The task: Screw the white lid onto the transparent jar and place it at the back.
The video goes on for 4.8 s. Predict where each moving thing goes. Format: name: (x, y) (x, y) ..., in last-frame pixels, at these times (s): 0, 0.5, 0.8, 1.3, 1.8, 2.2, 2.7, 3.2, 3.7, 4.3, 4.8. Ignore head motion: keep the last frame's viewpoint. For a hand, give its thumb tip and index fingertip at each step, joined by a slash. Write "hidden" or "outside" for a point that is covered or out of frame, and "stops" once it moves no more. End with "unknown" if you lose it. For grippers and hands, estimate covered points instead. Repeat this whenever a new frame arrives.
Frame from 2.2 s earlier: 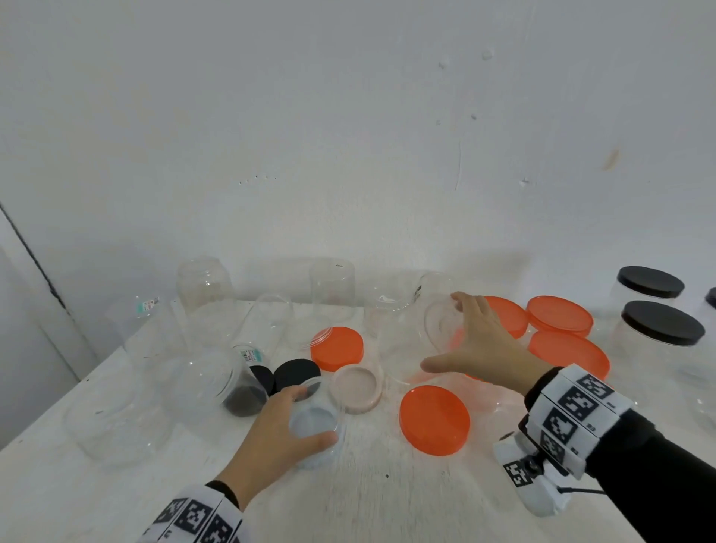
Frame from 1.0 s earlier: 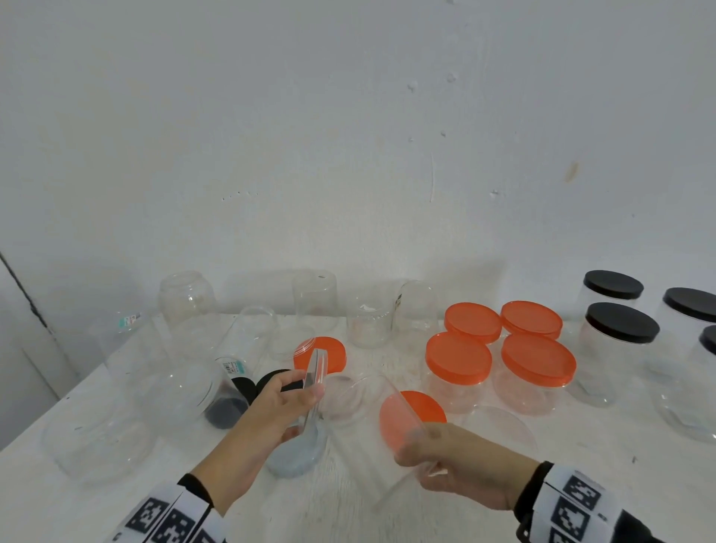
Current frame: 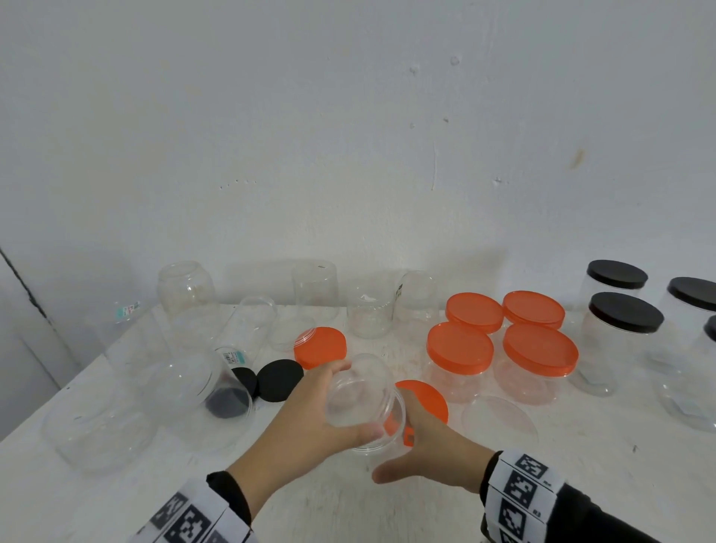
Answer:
clear plastic tub: (367, 437) (370, 437) (365, 435) (361, 448) (363, 451) (363, 449) (364, 451) (365, 452) (362, 453) stops
left hand: (387, 431)/(356, 357) (397, 447)/(367, 360) (374, 461)/(332, 359) (370, 463)/(349, 386) (371, 466)/(346, 386) (373, 462)/(346, 387) (374, 463)/(342, 386) (373, 461)/(343, 389) (374, 461)/(338, 383) (379, 464)/(340, 387) (368, 474)/(354, 394)
right hand: (365, 475)/(376, 386) (365, 471)/(375, 386) (376, 457)/(380, 353) (358, 456)/(323, 380) (352, 453)/(320, 376) (335, 443)/(339, 377) (338, 449)/(329, 381) (346, 455)/(323, 379) (347, 454)/(321, 379) (335, 442)/(326, 382) (331, 446)/(328, 379)

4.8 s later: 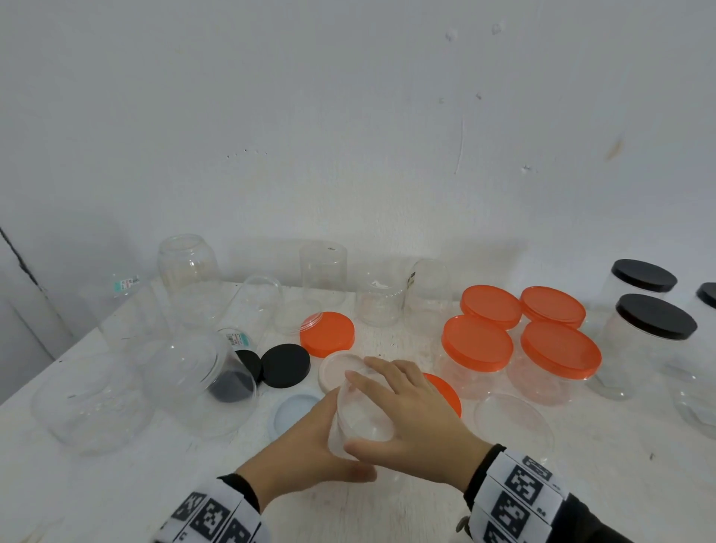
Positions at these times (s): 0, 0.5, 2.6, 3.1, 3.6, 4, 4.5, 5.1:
clear plastic lid: (370, 412) (372, 415) (393, 307) stops
clear plastic tub: (369, 443) (372, 446) (393, 333) stops
white lid: (294, 416) (316, 423) hidden (314, 409) (312, 419) (309, 423) (309, 416) (310, 350)
tall transparent jar with label: (428, 288) (428, 288) (428, 288) (425, 284) (434, 253) (427, 275) (406, 351) (382, 380)
left hand: (382, 473)/(368, 387) (332, 443)/(327, 391) unknown
right hand: (346, 444)/(342, 370) (361, 457)/(342, 373) (418, 298)/(433, 275) (417, 289)/(436, 288) (424, 249)/(444, 260) (468, 274)/(428, 293) (469, 346)/(413, 363) (399, 476)/(388, 390)

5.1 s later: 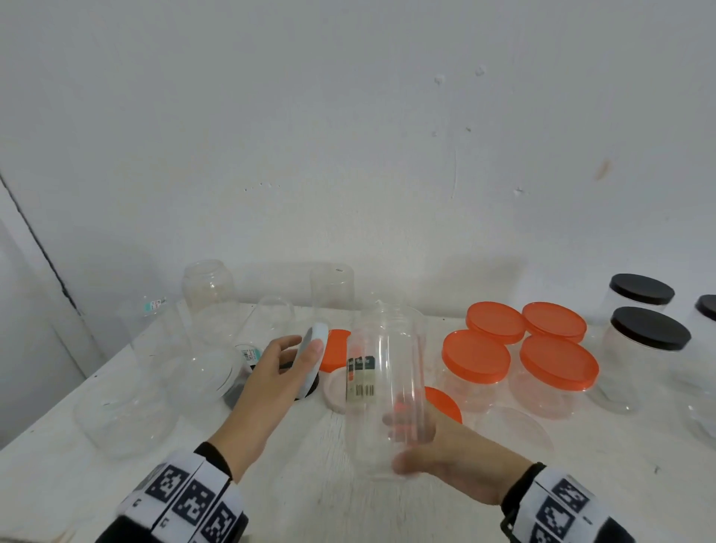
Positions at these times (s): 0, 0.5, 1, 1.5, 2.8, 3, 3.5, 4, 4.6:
white lid: (312, 358) (329, 345) (350, 349) (381, 371) (368, 384) stops
tall transparent jar with label: (385, 392) (368, 405) (379, 410) (378, 425) (371, 432) stops
left hand: (317, 340)/(309, 333) (343, 335)/(325, 312) (369, 345)/(347, 316) (407, 390)/(378, 330) (391, 449)/(367, 369) stops
right hand: (391, 474)/(387, 399) (378, 481)/(386, 384) (377, 465)/(392, 365) (364, 467)/(378, 376) (370, 419)/(333, 349) (377, 417)/(330, 356) (338, 419)/(354, 362) (344, 417)/(333, 363) (340, 406)/(342, 357)

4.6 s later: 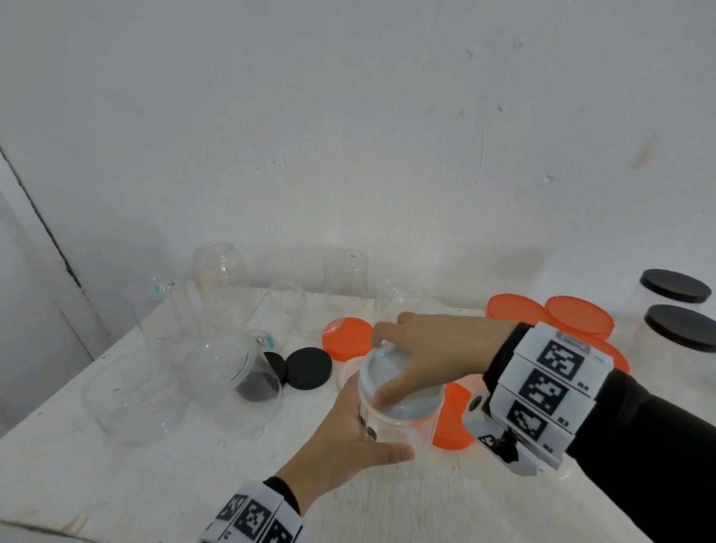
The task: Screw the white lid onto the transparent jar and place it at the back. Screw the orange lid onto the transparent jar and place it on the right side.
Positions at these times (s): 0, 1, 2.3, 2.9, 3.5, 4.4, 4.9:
white lid: (397, 382) (395, 384) (504, 362) (470, 244) (458, 254) hidden hidden
tall transparent jar with label: (396, 431) (392, 432) (450, 404) (465, 277) (462, 294) hidden hidden
left hand: (415, 448)/(389, 363) (415, 449)/(389, 367) (376, 398)/(363, 364) (373, 408)/(354, 363) (372, 404)/(356, 358) (363, 444)/(359, 378) (371, 447)/(359, 401)
right hand: (366, 404)/(365, 350) (386, 419)/(355, 345) (478, 420)/(474, 319) (449, 269)/(474, 226) (445, 265)/(470, 248) (382, 296)/(386, 265) (398, 309)/(387, 274)

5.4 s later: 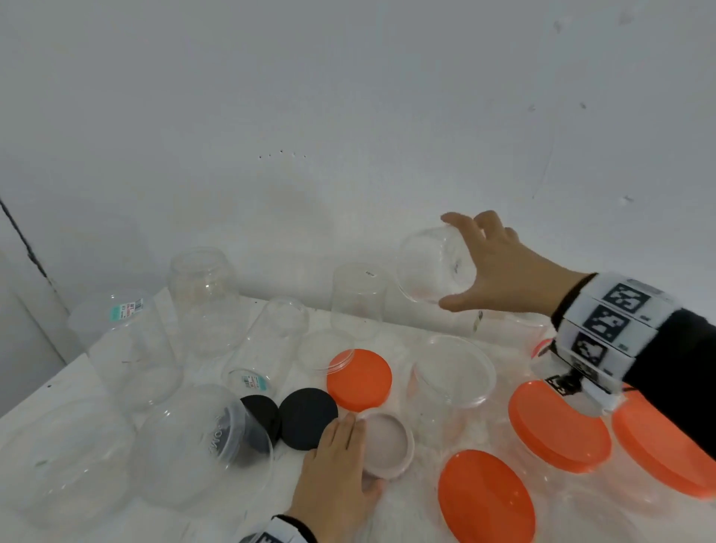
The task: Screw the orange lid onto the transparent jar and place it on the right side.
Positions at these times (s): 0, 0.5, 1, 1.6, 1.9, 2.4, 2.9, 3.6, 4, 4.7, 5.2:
wide transparent jar: (436, 265) (576, 392) outside (506, 524) (472, 507) outside outside outside outside outside outside
large orange lid: (487, 498) (484, 497) (467, 498) (427, 455) (432, 467) (468, 490) (472, 507) (448, 504) (451, 506) (451, 507) (454, 518)
left hand: (387, 472)/(368, 407) outside/(479, 454) outside/(472, 468) (488, 508)/(417, 416) (502, 541)/(430, 426) outside/(469, 443) outside/(458, 433) outside/(439, 463) outside/(438, 463) outside/(438, 465) outside/(448, 475)
right hand: (437, 307)/(440, 220) (613, 474)/(591, 337) outside/(632, 489) outside/(516, 497) outside/(489, 464) outside/(483, 477) outside/(491, 469) outside/(425, 454) outside/(420, 459) outside/(423, 453) outside/(423, 471)

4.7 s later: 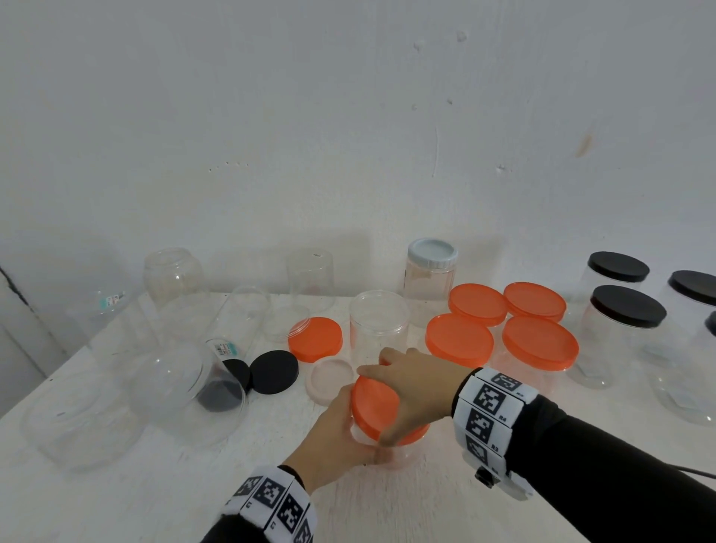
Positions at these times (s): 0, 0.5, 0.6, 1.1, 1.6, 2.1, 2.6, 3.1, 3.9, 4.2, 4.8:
large orange lid: (385, 410) (387, 416) (387, 419) (390, 420) (394, 416) stops
left hand: (398, 452)/(368, 377) (403, 468)/(375, 383) (403, 470)/(380, 383) (403, 471)/(378, 386) (409, 468)/(379, 383) stops
right hand: (376, 443)/(354, 369) (382, 453)/(353, 379) (392, 455)/(351, 384) (413, 450)/(348, 397) (369, 452)/(366, 374) (380, 448)/(363, 374) (374, 443)/(364, 374) (373, 447)/(357, 375) (376, 445)/(354, 385) (390, 451)/(348, 386) (393, 447)/(346, 393)

